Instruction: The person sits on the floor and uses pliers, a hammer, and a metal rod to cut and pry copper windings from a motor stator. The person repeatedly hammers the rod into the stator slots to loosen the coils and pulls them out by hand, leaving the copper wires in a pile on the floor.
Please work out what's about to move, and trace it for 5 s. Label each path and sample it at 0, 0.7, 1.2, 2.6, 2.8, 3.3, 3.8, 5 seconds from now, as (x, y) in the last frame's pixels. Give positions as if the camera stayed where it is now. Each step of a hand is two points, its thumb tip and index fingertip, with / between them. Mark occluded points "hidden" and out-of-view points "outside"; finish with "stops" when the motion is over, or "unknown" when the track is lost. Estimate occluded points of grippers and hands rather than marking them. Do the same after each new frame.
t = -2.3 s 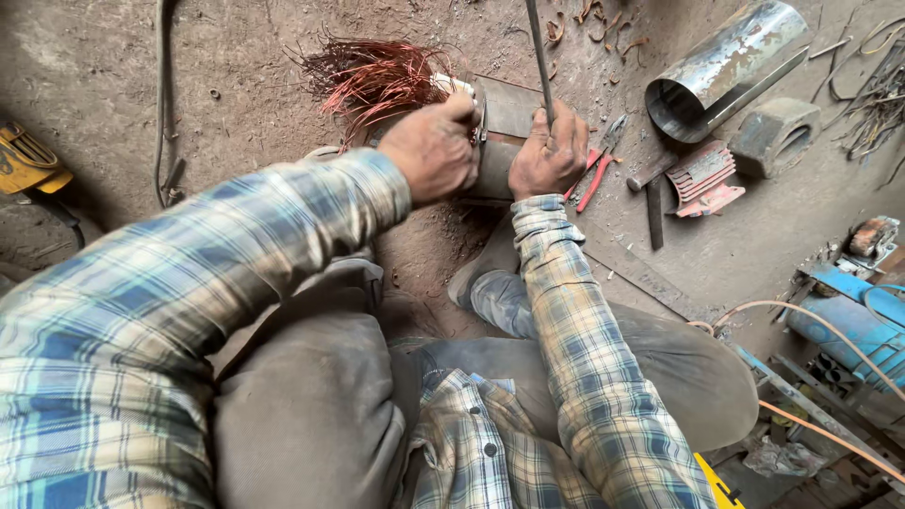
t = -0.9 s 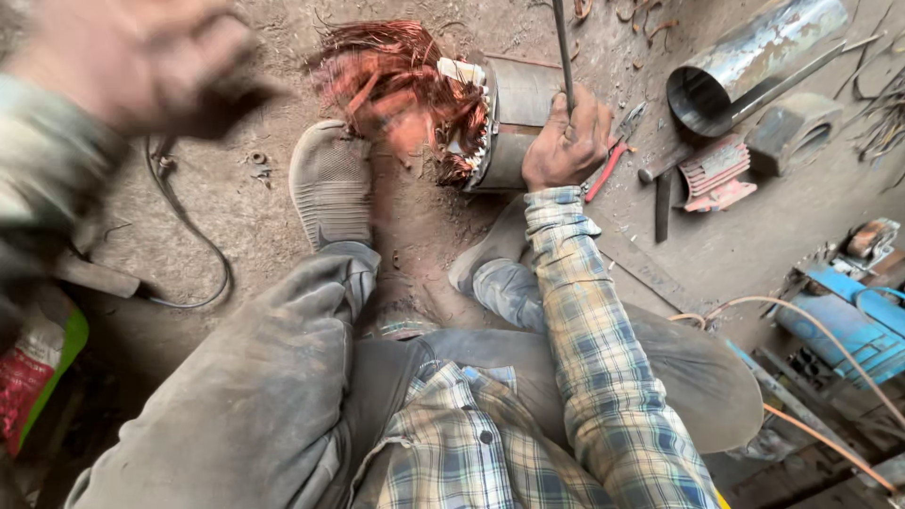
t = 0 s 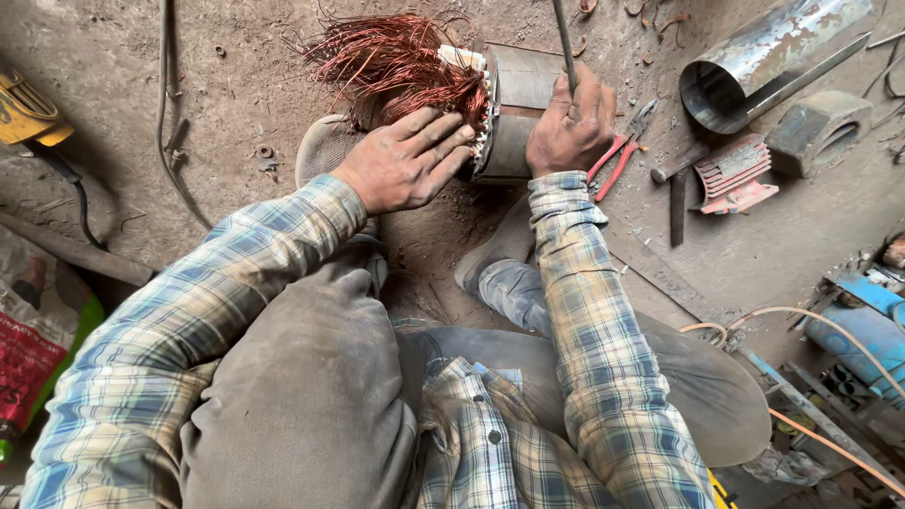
motor stator with copper windings: (509, 113) (506, 136) (503, 130) (504, 131) (494, 128) (508, 129) (512, 121) (513, 122)
long dark hooked pry rod: (566, 45) (609, 56) (537, 176) (527, 164) (520, 151) (726, 62) (601, 62) (582, 109)
left hand: (439, 165)/(463, 138) (427, 121)/(458, 100) (417, 100)/(451, 64) (450, 113)/(469, 87) (439, 114)/(461, 86) (453, 169)/(446, 147) (432, 158)/(421, 150) (447, 31)/(411, 41)
right hand: (566, 75)/(574, 61) (601, 98)/(608, 84) (610, 225)/(590, 210) (549, 181)/(544, 173) (540, 170)/(537, 160) (670, 109)/(669, 95) (561, 105)/(562, 88) (548, 126)/(556, 110)

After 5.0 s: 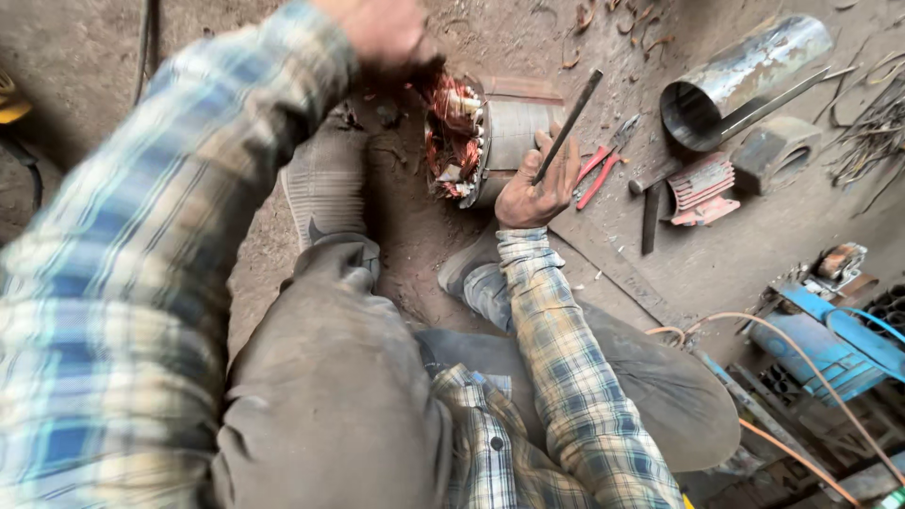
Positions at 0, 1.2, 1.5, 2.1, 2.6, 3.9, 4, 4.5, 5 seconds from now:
motor stator with copper windings: (498, 139) (498, 141) (503, 142) (493, 121) (492, 133) (532, 176) (545, 189) (613, 166) (596, 137)
long dark hooked pry rod: (566, 127) (645, 106) (637, 146) stops
left hand: (430, 42)/(393, 51) (455, 136)/(433, 120) (445, 159)/(426, 170) (471, 191)/(438, 181) (449, 196)/(427, 179) (452, 206)/(429, 175) (464, 207)/(464, 159) (585, 225)/(633, 104) (562, 200)/(615, 104)
right hand: (534, 146)/(541, 129) (618, 118)/(636, 107) (531, 123)/(561, 92) (490, 139)/(508, 107) (504, 144)/(516, 110) (564, 206)/(573, 161) (648, 230)/(641, 196) (637, 198)/(645, 181) (602, 168)/(610, 163)

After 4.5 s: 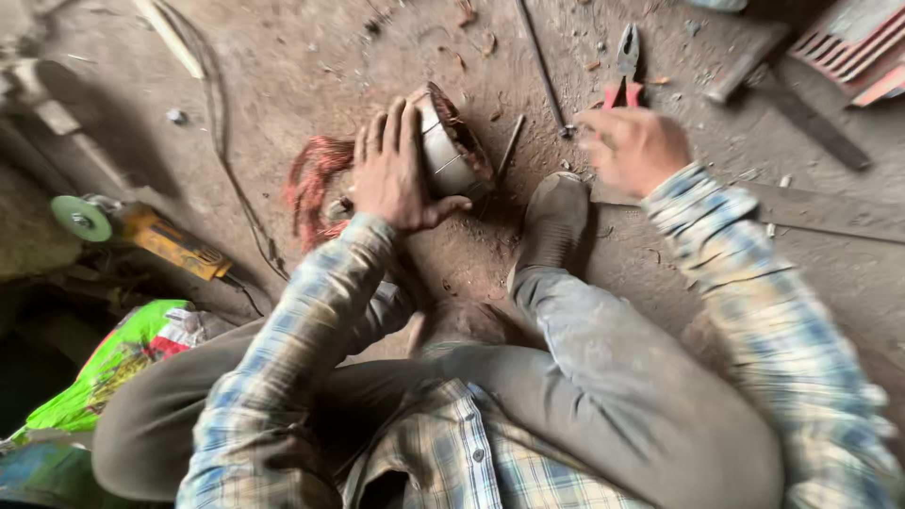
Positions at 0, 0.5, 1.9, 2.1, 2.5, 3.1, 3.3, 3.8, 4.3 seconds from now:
motor stator with copper windings: (441, 146) (456, 112) (466, 119) (463, 116) stops
metal hammer: (785, 96) (785, 96) hidden (735, 137) (587, 140) (633, 105) (516, 132) (517, 127) (672, 145)
left hand: (469, 205)/(402, 99) (464, 193)/(417, 103) (457, 192)/(428, 92) (462, 193)/(427, 93) (460, 193)/(425, 97) (461, 195)/(423, 97) stops
right hand: (582, 141)/(580, 118) (565, 132)/(569, 122) (764, 159)/(772, 159) (729, 167)/(732, 169) (593, 183)/(587, 156) (609, 154)/(598, 130) (530, 170)/(522, 147) (527, 168)/(526, 142) (644, 181)/(662, 164)

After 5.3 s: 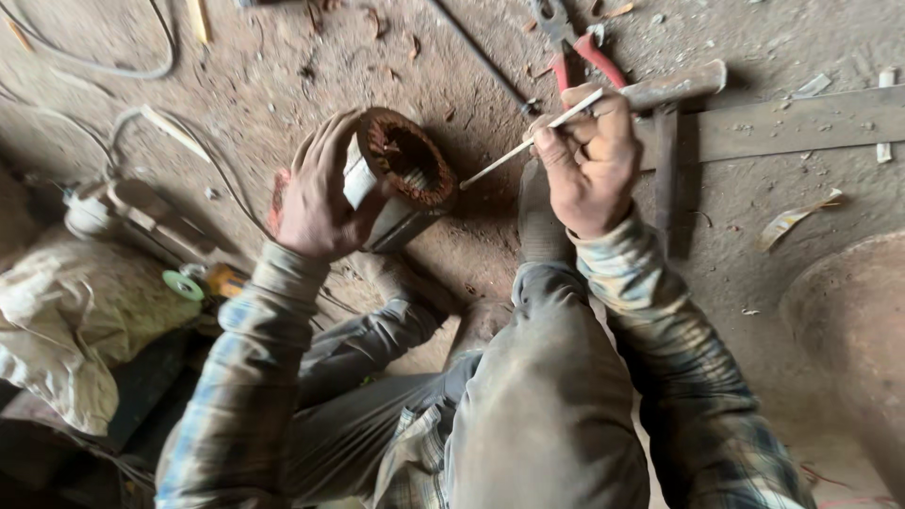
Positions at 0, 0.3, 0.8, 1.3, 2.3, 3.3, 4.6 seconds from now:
motor stator with copper windings: (396, 177) (433, 180) stops
metal hammer: (667, 130) (667, 130) (667, 130) (667, 130) (671, 106) (725, 60) (762, 93)
thin metal punch rod: (530, 140) (564, 96) (502, 133) (459, 95) (494, 101) (488, 91) (497, 97)
left hand: (400, 186)/(362, 109) (481, 162)/(498, 114) (537, 178)/(549, 154) (459, 118)/(461, 114) (479, 122)/(493, 100) (467, 123)/(480, 104) (469, 112)/(477, 105)
right hand: (545, 123)/(569, 97) (558, 92)/(592, 55) (516, 132)/(486, 140) (624, 143)/(643, 128) (656, 169)/(676, 119) (717, 79)/(711, 66) (735, 71)/(744, 57)

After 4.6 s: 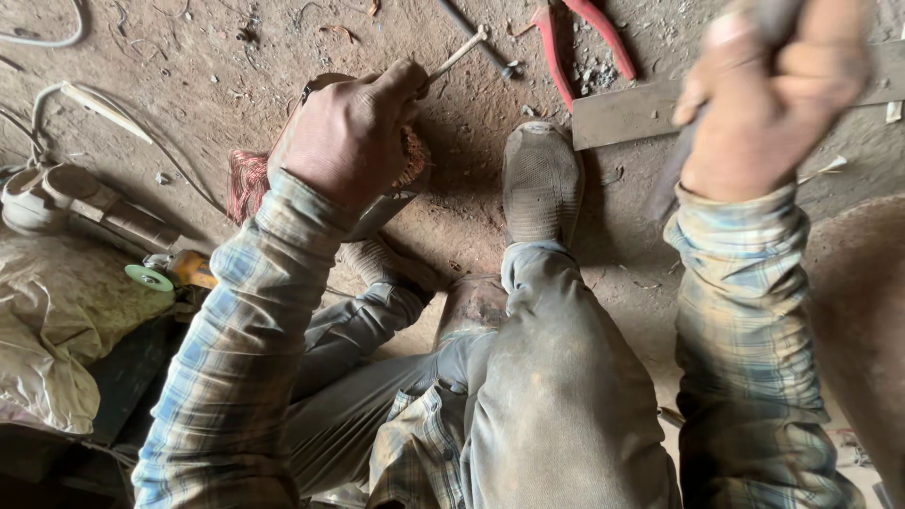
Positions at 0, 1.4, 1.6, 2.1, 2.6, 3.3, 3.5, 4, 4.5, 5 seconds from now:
motor stator with copper windings: (379, 173) (379, 173) (379, 173) (379, 173) (379, 173) (356, 149) (342, 161) (327, 178) (322, 187) (311, 191)
metal hammer: (749, 64) (751, 70) outside (548, 32) (669, 8) (439, 21) outside (467, 75) (477, 59) (530, 26)
thin metal punch rod: (443, 66) (446, 70) (453, 66) (454, 82) (455, 97) (453, 126) stops
left hand: (409, 89)/(418, 80) (415, 95)/(415, 92) (422, 101)/(433, 79) (419, 111)/(424, 105) (416, 117)/(422, 122) (412, 189)/(312, 115) (413, 196)/(313, 123) (410, 196)/(313, 125) (412, 201)/(319, 130) (410, 201)/(319, 131)
right hand: (714, 15)/outside (706, 23)/outside (668, 60)/(678, 2) (590, 109)/(584, 40) (655, 67)/outside (603, 80)/outside (640, 47)/outside (623, 83)/outside (601, 99)/(614, 9) (613, 100)/(659, 18)

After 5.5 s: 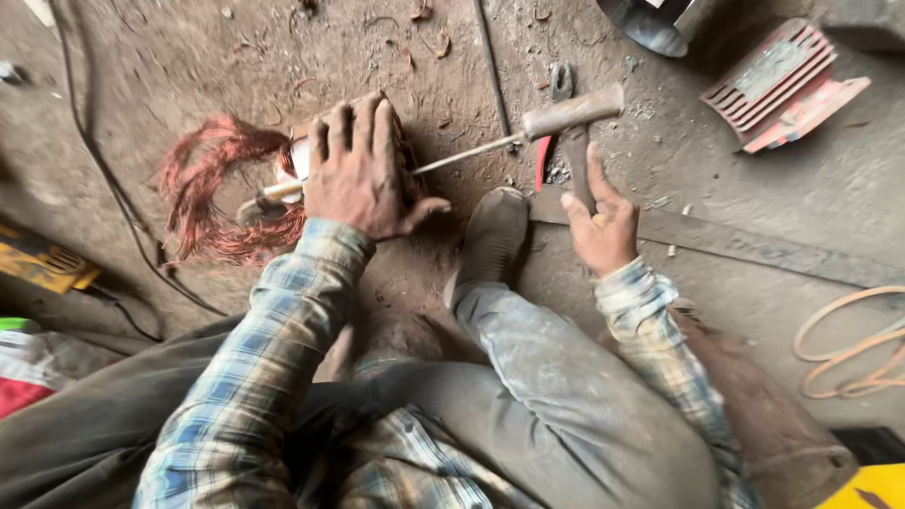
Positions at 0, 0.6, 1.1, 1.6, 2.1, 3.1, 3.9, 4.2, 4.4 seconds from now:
motor stator with copper windings: (351, 160) (345, 152) (349, 162) (347, 161) (344, 154) (331, 166) (347, 168) stops
metal hammer: (575, 136) (683, 116) (681, 124) (571, 131) (547, 140) (644, 132) (655, 107) (552, 132) (690, 114)
right hand: (617, 169)/(667, 120) (638, 168)/(693, 126) (612, 166)/(659, 123) (599, 163)/(638, 115) (569, 187)/(591, 138) (605, 171)/(654, 126) (620, 169)/(661, 123) (566, 180)/(591, 130) (610, 158)/(659, 113)

